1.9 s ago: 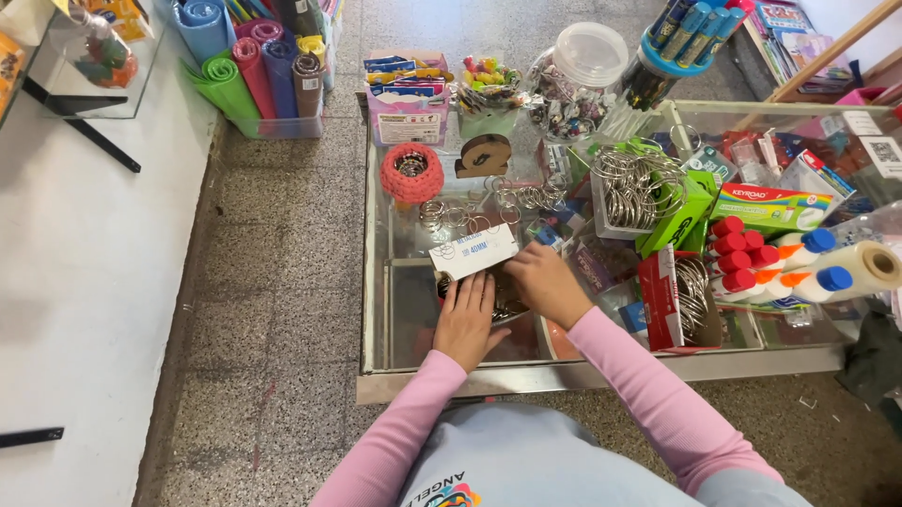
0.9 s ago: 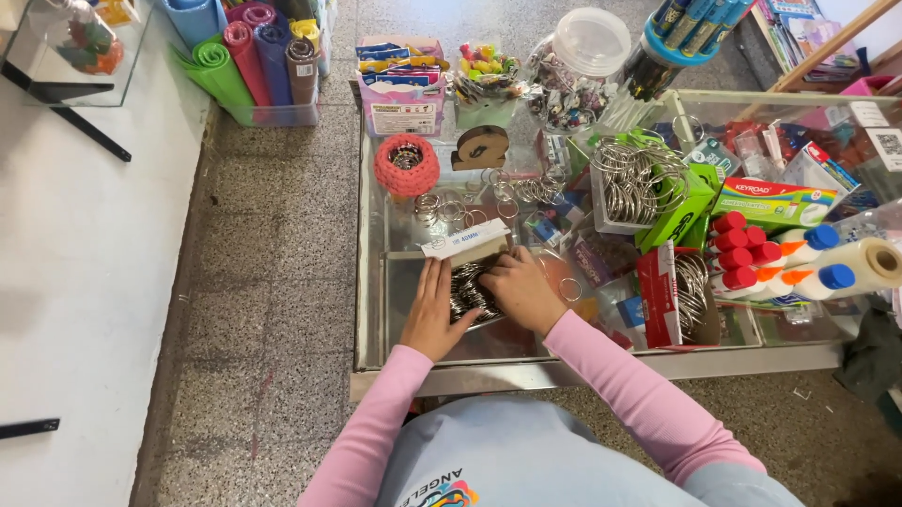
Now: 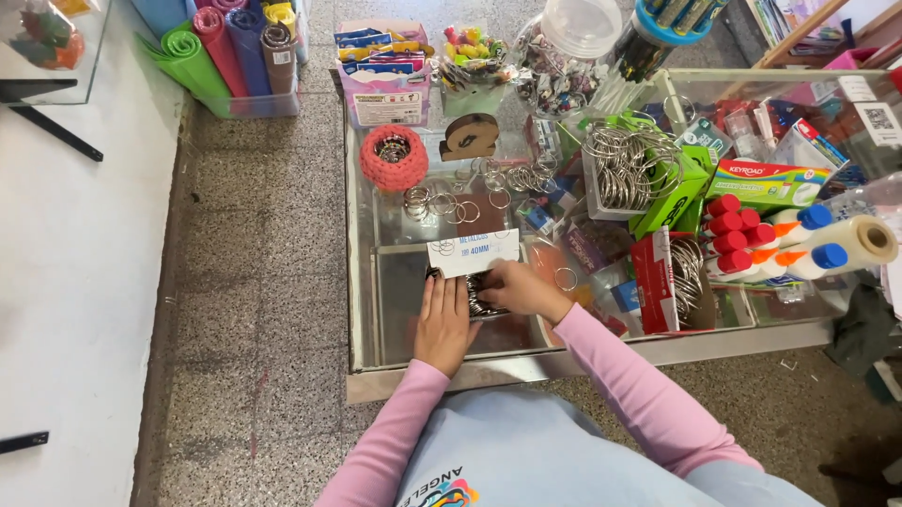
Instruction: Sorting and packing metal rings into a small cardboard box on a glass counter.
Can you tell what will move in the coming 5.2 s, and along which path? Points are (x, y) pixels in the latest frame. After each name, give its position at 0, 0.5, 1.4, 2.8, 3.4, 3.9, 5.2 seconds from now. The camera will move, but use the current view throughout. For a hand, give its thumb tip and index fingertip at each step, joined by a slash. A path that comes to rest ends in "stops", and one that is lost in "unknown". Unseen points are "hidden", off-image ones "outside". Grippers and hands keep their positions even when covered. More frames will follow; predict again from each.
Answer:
left hand: (478, 322)/(463, 278) (476, 322)/(463, 277) (478, 324)/(460, 279) (476, 328)/(443, 258) (492, 329)/(441, 268) (466, 305)/(455, 293) (499, 346)/(492, 301)
right hand: (480, 292)/(479, 287) (482, 294)/(479, 288) (482, 312)/(476, 312) (485, 288)/(486, 285) (481, 275)/(494, 254) (486, 277)/(481, 264) (507, 294)/(504, 299)

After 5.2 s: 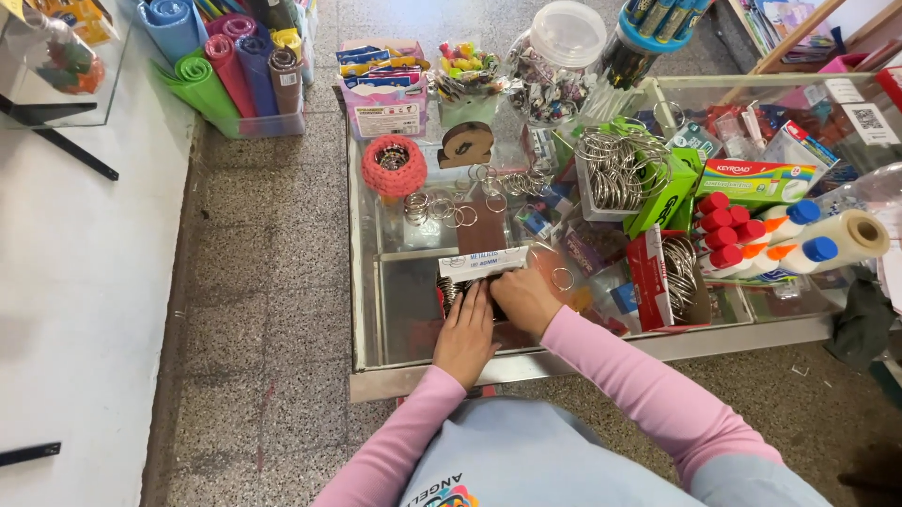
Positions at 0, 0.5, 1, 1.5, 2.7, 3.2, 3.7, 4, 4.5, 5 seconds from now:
bunch of silver metal rings: hidden hidden hidden hidden hidden hidden hidden (491, 276) (517, 258) (577, 274)
left hand: (498, 343)/(490, 299) (483, 357)/(471, 305) (456, 315)/(459, 296) (452, 275)/(458, 247) (452, 292)/(456, 276) (452, 297)/(458, 279) (448, 300)/(455, 277) (448, 301)/(455, 277) (471, 298)/(478, 280) (517, 290)/(499, 283)
right hand: (505, 293)/(503, 299) (517, 287)/(512, 276) (583, 274)/(576, 268) (539, 278)/(529, 268) (481, 298)/(473, 267) (472, 292)/(474, 278) (477, 284)/(477, 273) (493, 286)/(483, 272) (527, 268)/(506, 246) (587, 270)/(581, 248)

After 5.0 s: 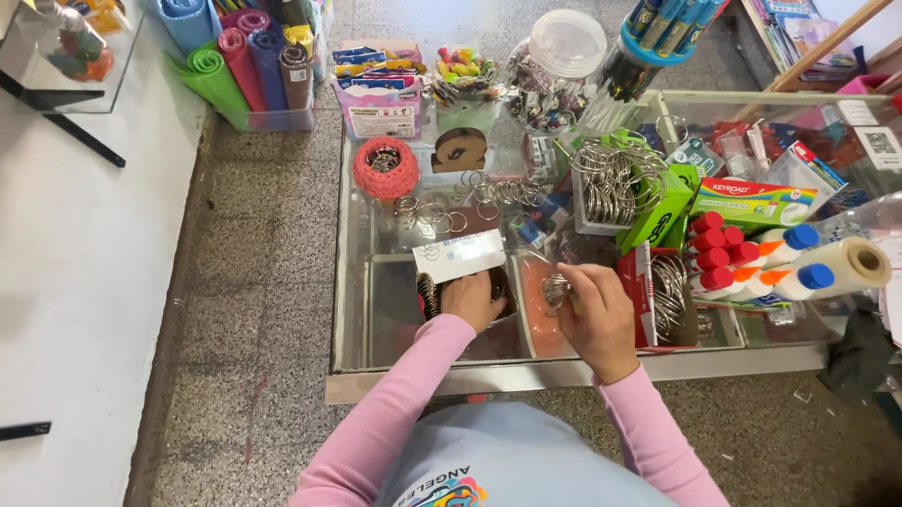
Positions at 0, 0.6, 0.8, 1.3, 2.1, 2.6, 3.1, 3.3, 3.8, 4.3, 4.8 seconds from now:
small red and white cardboard box: (464, 279) (464, 288) (466, 306) (466, 306) (460, 302) (459, 298) (459, 298) (459, 298) (459, 298) (462, 294) (451, 290)
bunch of silver metal rings: (555, 289) (556, 296) (512, 284) (401, 294) (379, 325) (404, 324) (389, 324) (395, 330) (384, 336) (411, 340) (392, 334)
small bunch of silver metal rings: hidden hidden hidden hidden hidden hidden hidden hidden (485, 326) (472, 284) (459, 242)
left hand: (501, 300)/(484, 291) (496, 280)/(496, 263) (507, 267)/(498, 228) (414, 297)/(394, 262) (393, 331)/(375, 308) (434, 355)/(406, 288) (400, 326)/(380, 293) (397, 326)/(377, 303) (393, 333)/(376, 315) (429, 342)/(420, 314) (403, 332)/(396, 309)
right hand: (567, 285)/(560, 263) (563, 292)/(561, 271) (523, 284)/(513, 264) (473, 286)/(464, 278) (504, 302)/(486, 280) (424, 335)/(412, 312) (453, 317)/(447, 301) (463, 317)/(457, 305) (470, 307)/(468, 309) (452, 295)/(452, 309) (457, 242)/(443, 232)

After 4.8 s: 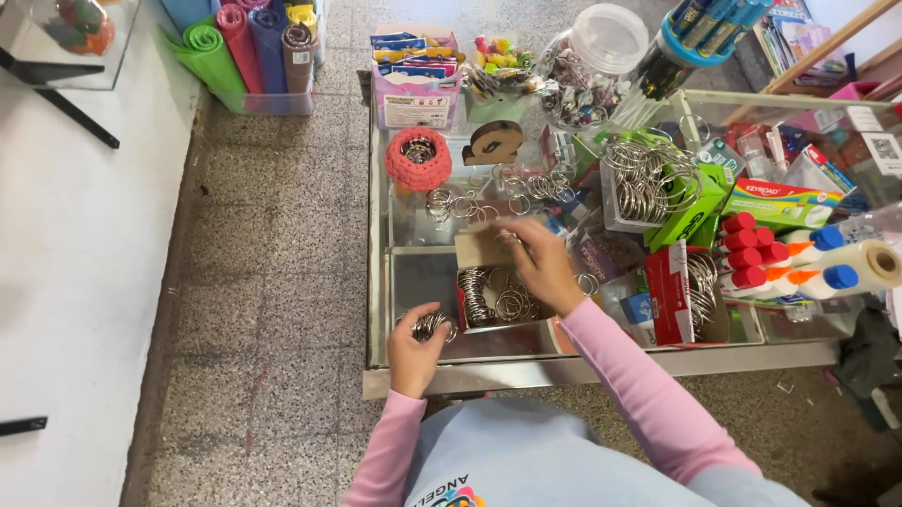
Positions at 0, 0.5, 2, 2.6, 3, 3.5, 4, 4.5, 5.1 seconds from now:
bunch of silver metal rings: (434, 328) (426, 320) (436, 294) (439, 293) (420, 279) stops
small bunch of silver metal rings: (509, 237) (524, 227) (595, 280) (592, 274) (611, 270) stops
left hand: (445, 326)/(438, 303) (430, 321)/(425, 300) (436, 299)/(420, 271) (435, 314)/(426, 277) (474, 306)/(480, 291) (470, 287)/(471, 250) stops
right hand: (505, 236)/(491, 225) (524, 226)/(509, 217) (588, 286)/(582, 275) (607, 270)/(612, 256) (518, 303)/(516, 291) (501, 300)/(507, 280) (495, 291)/(509, 277) (514, 290)/(511, 278) (518, 291)/(516, 290)

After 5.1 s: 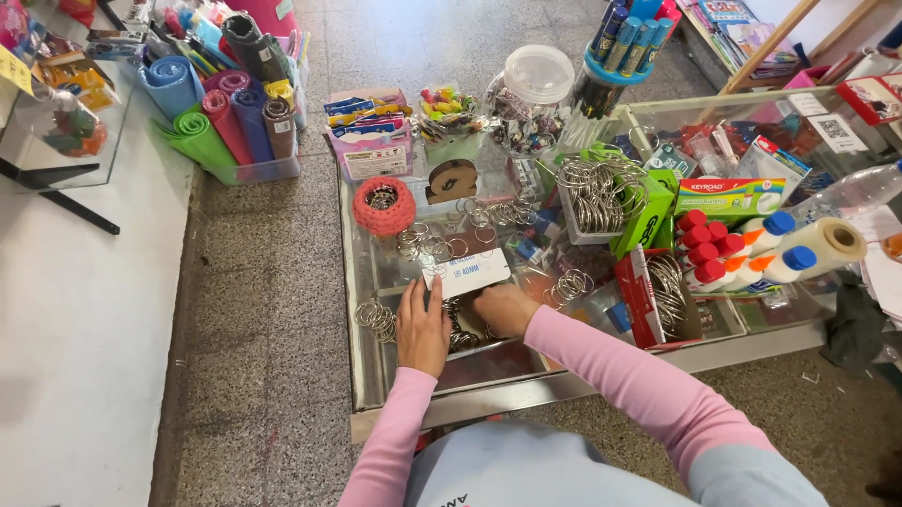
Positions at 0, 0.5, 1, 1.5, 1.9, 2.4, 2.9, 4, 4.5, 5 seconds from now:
small red and white cardboard box: (471, 303) (477, 311) (476, 309) (479, 291) (488, 290) (493, 291) (492, 300) (476, 300) (490, 294) (474, 297)
left hand: (441, 314)/(436, 280) (453, 316)/(411, 272) (446, 290)/(437, 297) (443, 291)/(437, 301) (459, 293)/(449, 296) (453, 315)/(449, 299) (483, 328)/(463, 312) (451, 318)/(438, 308) (464, 307)/(451, 308) (452, 310)/(436, 313)
right hand: (494, 315)/(493, 315) (561, 290)/(554, 278) (501, 312)/(497, 302) (436, 337)/(466, 287) (466, 342)/(469, 292) (481, 325)/(534, 282) (494, 300)/(491, 289) (501, 318)/(522, 300) (466, 333)/(461, 304) (463, 323)/(464, 307)

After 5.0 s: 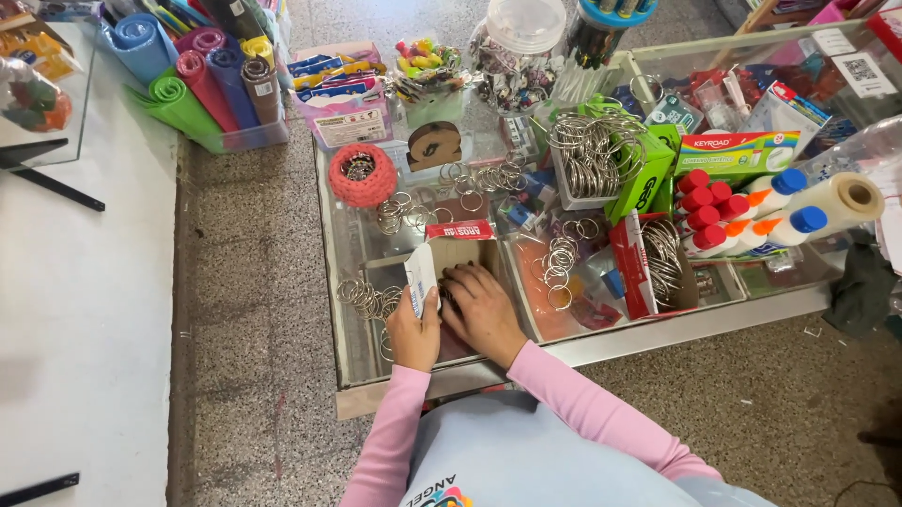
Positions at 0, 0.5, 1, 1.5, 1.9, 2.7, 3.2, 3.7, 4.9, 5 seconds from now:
left hand: (432, 286)/(417, 288) (427, 291)/(415, 290) (433, 293)/(416, 291) (435, 285)/(423, 283) (431, 291)/(425, 295) (427, 304)/(418, 294) (431, 297)/(423, 287) (428, 278)/(420, 258) (420, 296)/(409, 278) (421, 300)/(412, 283)
right hand: (443, 300)/(443, 283) (441, 315)/(434, 278) (473, 293)/(460, 281) (470, 278)/(470, 269) (446, 287)/(446, 279) (459, 349)/(433, 325) (461, 344)/(439, 311) (462, 318)/(446, 297) (436, 306)/(432, 295) (454, 288)/(445, 281)

